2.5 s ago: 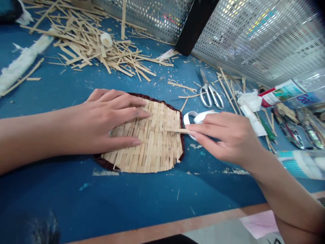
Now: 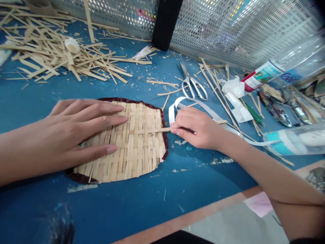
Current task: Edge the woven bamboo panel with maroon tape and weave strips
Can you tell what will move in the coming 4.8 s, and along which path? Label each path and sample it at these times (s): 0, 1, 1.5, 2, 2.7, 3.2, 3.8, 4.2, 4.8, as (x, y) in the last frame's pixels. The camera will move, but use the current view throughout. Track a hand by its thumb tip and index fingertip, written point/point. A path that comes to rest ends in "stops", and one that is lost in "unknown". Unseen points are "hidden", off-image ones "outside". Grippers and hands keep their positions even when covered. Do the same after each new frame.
woven bamboo panel with maroon edging: (118, 141) (124, 141) (128, 129) hidden hidden outside (74, 88) (83, 92) (81, 87)
long flat bamboo handle strip: (188, 127) (189, 130) (182, 119) (245, 79) hidden (126, 99) (140, 110) (146, 111) (148, 111)
curled white tape backing strip: (211, 113) (211, 113) (208, 82) (212, 103) (259, 101) stops
left hand: (113, 144)/(127, 119) (117, 149)/(133, 126) (104, 165)/(126, 144) unknown
right hand: (173, 130)/(176, 134) (164, 152)/(149, 125) (180, 121)/(175, 111) (238, 73)/(246, 89) unknown

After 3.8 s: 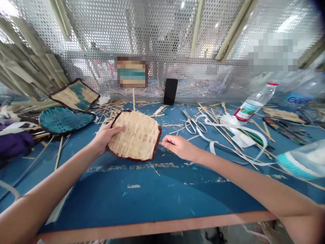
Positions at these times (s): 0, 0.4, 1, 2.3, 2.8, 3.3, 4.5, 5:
woven bamboo panel with maroon edging: (134, 136) (136, 137) (137, 135) (126, 125) (123, 123) (119, 121) (121, 123) (127, 146)
long flat bamboo handle strip: (161, 143) (164, 143) (165, 143) (168, 131) (167, 130) (167, 126) (167, 132) (169, 127)
left hand: (127, 127)/(126, 123) (130, 129)/(128, 124) (129, 128)/(127, 121) (119, 119)/(115, 113) (115, 117)/(111, 111) (113, 117)/(109, 109) (114, 118)/(112, 111) unknown
right hand: (161, 143)/(165, 147) (163, 144)/(167, 148) (164, 144)/(166, 147) (174, 132)/(176, 139) (175, 134)/(177, 135) (179, 127)/(180, 131) (178, 137)/(178, 137) (183, 127)/(178, 127)

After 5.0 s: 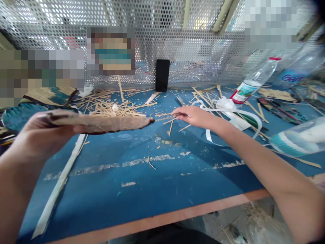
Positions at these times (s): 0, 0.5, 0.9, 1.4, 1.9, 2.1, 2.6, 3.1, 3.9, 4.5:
woven bamboo panel with maroon edging: (117, 143) (128, 171) (129, 170) (131, 170) (128, 170) (128, 171) (127, 171) (128, 169) stops
long flat bamboo handle strip: (162, 118) (161, 149) (162, 150) (165, 149) (164, 150) (161, 150) (159, 150) (160, 150) (161, 148) (165, 148)
right hand: (178, 117)/(172, 117) (194, 131)/(178, 129) (198, 135)/(189, 133) (197, 140)/(192, 137) (175, 150)/(174, 147) (162, 152)/(165, 152) (159, 152)/(162, 152) (159, 151)/(162, 153) (161, 151)/(163, 151) (159, 151)/(160, 154)

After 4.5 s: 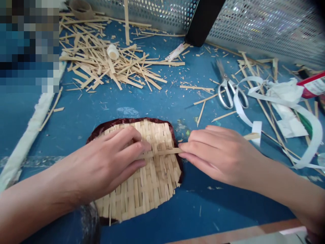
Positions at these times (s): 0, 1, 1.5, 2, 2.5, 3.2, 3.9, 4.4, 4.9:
woven bamboo panel with maroon edging: (133, 171) (135, 170) (136, 173) hidden hidden (133, 179) (131, 175) (129, 170) (129, 171)
long flat bamboo handle strip: (196, 148) (192, 149) (191, 152) (195, 147) (197, 145) (197, 144) (197, 140) (197, 133) (193, 132)
left hand: (144, 159)/(150, 151) (146, 160)/(144, 149) (146, 162)/(142, 154) unknown
right hand: (186, 152)/(184, 154) (181, 156)/(181, 146) (179, 155)/(177, 148) (178, 153)/(171, 146) (177, 152)/(171, 145) (208, 146)/(191, 117) (223, 143)/(217, 137) (237, 127)/(226, 121) (236, 128)/(227, 127)

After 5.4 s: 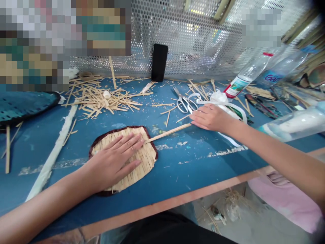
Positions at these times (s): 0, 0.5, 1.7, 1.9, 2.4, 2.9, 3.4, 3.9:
woven bamboo panel with maroon edging: (123, 159) (122, 160) (125, 161) (129, 157) (131, 144) (162, 92) (193, 42) (171, 22)
long flat bamboo handle strip: (168, 133) (162, 137) (171, 135) (176, 135) (165, 94) (165, 94) (165, 94) (161, 92)
curled white tape backing strip: (221, 107) (221, 107) (221, 107) (221, 107) (231, 117) (266, 113) stops
silver scissors: (183, 101) (183, 101) (183, 101) (184, 100) (204, 89) (188, 104) hidden hidden
left hand: (138, 163)/(144, 141) (139, 162)/(144, 141) (158, 138)/(158, 137) (177, 138)/(173, 137) (171, 92)/(171, 98) unknown
right hand: (195, 122)/(190, 121) (163, 152)/(153, 129) (185, 105)/(189, 106) (184, 106)/(188, 107) (201, 93)/(201, 101) (199, 83)/(190, 91) (164, 82)/(161, 85) (157, 80)/(155, 86)

